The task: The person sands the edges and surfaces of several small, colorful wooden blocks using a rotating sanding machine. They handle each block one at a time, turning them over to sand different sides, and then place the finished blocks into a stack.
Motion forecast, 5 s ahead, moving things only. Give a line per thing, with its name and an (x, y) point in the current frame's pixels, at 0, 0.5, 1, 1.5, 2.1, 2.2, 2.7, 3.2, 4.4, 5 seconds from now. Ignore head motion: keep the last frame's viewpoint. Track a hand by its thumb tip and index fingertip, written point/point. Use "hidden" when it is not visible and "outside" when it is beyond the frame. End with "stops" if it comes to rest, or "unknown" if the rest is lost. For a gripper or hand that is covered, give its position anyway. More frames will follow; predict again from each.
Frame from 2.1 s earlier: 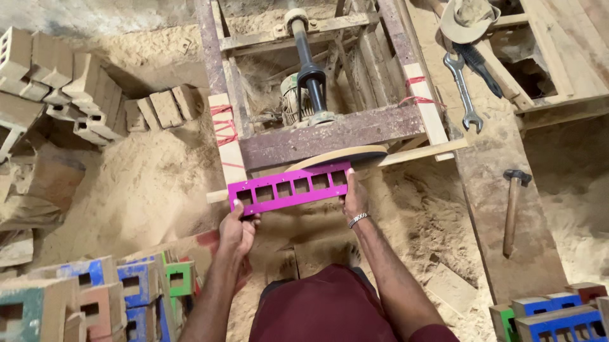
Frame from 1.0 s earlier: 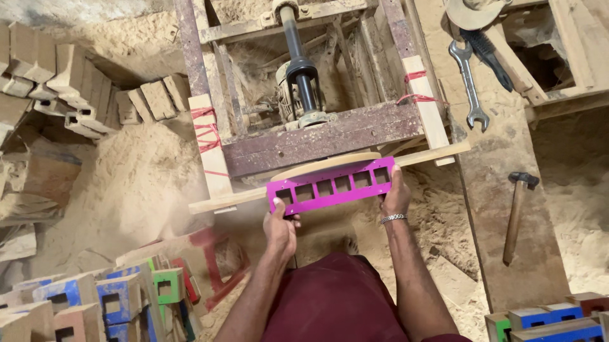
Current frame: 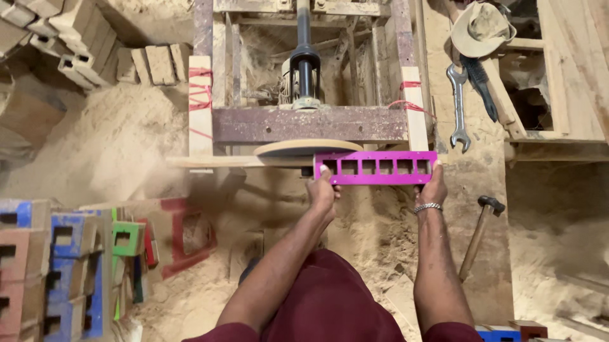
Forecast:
magenta wooden block with six square holes: (376, 168) (365, 222) (295, 199) (262, 168) (290, 167) (299, 167) (349, 168) (391, 169) (289, 220) (297, 218)
left hand: (326, 172)/(329, 176) (295, 234)/(296, 207) (232, 208)/(231, 191) (209, 172)/(217, 177) (239, 172)/(243, 176) (247, 172)/(250, 176) (300, 171)/(299, 177) (339, 174)/(342, 175) (278, 187)/(291, 197) (288, 189)/(293, 197)
right hand: (439, 164)/(422, 174) (465, 245)/(431, 210) (374, 212)/(353, 198) (328, 164)/(314, 183) (356, 159)/(343, 165) (364, 160)/(352, 163) (413, 161)/(396, 174) (456, 163)/(438, 180) (300, 181)/(296, 184) (309, 179)/(305, 184)

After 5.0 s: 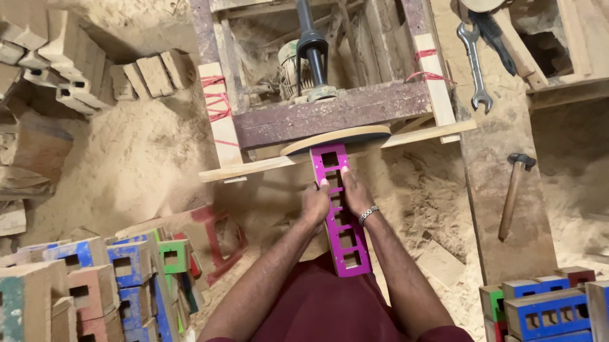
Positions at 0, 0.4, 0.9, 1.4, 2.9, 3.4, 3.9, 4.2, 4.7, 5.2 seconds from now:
magenta wooden block with six square holes: (340, 210) (357, 206) (377, 202) (401, 195) (341, 211) (368, 206) (393, 197) (413, 220) (322, 219) (283, 174)
left hand: (326, 184)/(330, 190) (344, 183)/(340, 189) (364, 179)/(361, 186) (389, 171)/(395, 180) (327, 185)/(331, 193) (355, 180)/(352, 184) (380, 172)/(381, 180) (406, 226)/(392, 200) (283, 227)/(282, 218) (248, 190)/(245, 181)
right hand: (346, 170)/(340, 175) (364, 168)/(356, 172) (387, 163)/(375, 168) (412, 160)/(398, 167) (348, 171)/(344, 171) (377, 169)/(368, 171) (403, 159)/(397, 176) (426, 204)/(412, 200) (385, 209)/(398, 188) (350, 159)/(335, 174)

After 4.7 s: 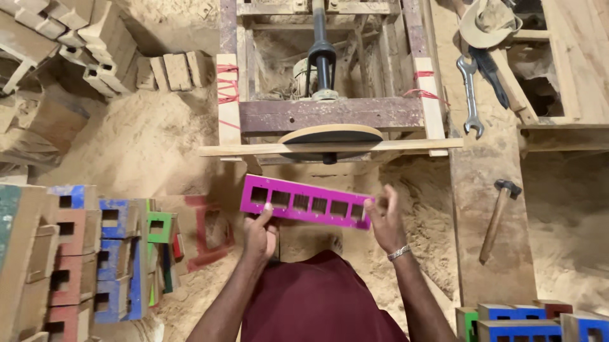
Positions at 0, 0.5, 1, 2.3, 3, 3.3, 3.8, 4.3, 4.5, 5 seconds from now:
magenta wooden block with six square holes: (306, 202) (278, 159) (280, 155) (394, 154) (322, 184) (292, 162) (290, 150) (325, 151) (340, 152) (374, 151)
left hand: (270, 206)/(270, 199) (243, 169)/(242, 162) (245, 163)/(251, 162) (362, 166)/(358, 168) (271, 198)/(261, 189) (247, 175)/(234, 166) (243, 162)/(231, 154) (280, 161)/(264, 153) (297, 161)/(280, 154) (333, 161)/(313, 154)
right hand: (366, 198)/(382, 183) (342, 153)/(326, 167) (343, 150)/(330, 155) (460, 149)/(437, 157) (391, 179)/(371, 185) (354, 153)/(341, 167) (352, 143)/(339, 162) (387, 148)/(375, 155) (403, 148)/(386, 160) (437, 145)/(419, 161)

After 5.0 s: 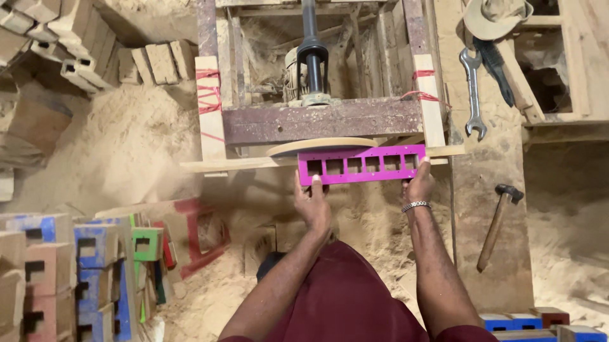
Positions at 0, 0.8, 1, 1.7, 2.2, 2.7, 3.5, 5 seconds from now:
magenta wooden block with six square holes: (362, 164) (401, 198) (399, 239) (329, 232) (307, 214) (310, 214) (357, 214) (309, 214)
left hand: (317, 177)/(297, 168) (345, 224)/(320, 203) (349, 260)/(338, 222) (318, 240)/(314, 212) (296, 196)/(298, 198) (300, 196)/(304, 196) (349, 199)/(349, 198) (299, 195)/(306, 201)
right hand: (429, 158)/(410, 172) (489, 207)/(466, 192) (469, 249)/(451, 217) (361, 214)/(370, 194) (318, 182)/(305, 187) (322, 182)/(312, 185) (370, 186)/(358, 194) (318, 182)/(312, 194)

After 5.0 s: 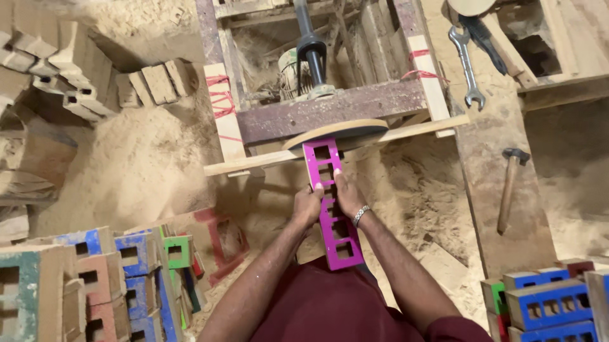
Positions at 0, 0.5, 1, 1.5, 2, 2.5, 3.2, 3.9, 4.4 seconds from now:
magenta wooden block with six square holes: (333, 203) (345, 197) (374, 188) (412, 178) (493, 238) (541, 251) (397, 210) (308, 154) (319, 142)
left hand: (321, 186)/(328, 191) (334, 185)/(336, 189) (361, 177)/(360, 181) (401, 168)/(398, 170) (459, 259)/(459, 219) (450, 290)/(448, 229) (331, 231)/(326, 220) (259, 158)/(264, 160) (278, 152)/(282, 158)
right hand: (337, 170)/(332, 184) (352, 170)/(346, 178) (377, 163)/(369, 174) (418, 155)/(406, 154) (499, 254)/(482, 231) (561, 246)/(537, 210) (460, 213)/(433, 198) (361, 139)/(349, 139) (375, 131)/(365, 136)

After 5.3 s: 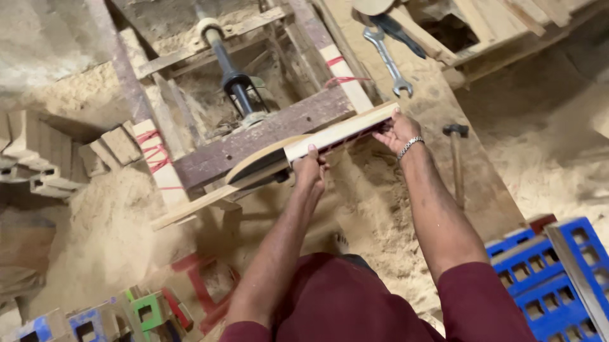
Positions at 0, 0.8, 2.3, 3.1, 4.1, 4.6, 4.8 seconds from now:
magenta wooden block with six square holes: (342, 134) (499, 274) (533, 281) stops
blue wooden block with six square holes: outside outside outside (509, 283) (242, 222) (207, 203) (204, 199)
left hand: (313, 148)/(315, 148) (304, 209)/(305, 221) (283, 227)/(278, 230) (382, 271)/(381, 241) (208, 248)/(208, 238) (181, 224)/(187, 220) (179, 222)/(191, 218)
right hand: (397, 108)/(385, 113) (437, 240)/(455, 237) outside (362, 274)/(377, 267) (316, 187)/(309, 202) (273, 171)/(272, 192) (269, 168)/(268, 189)

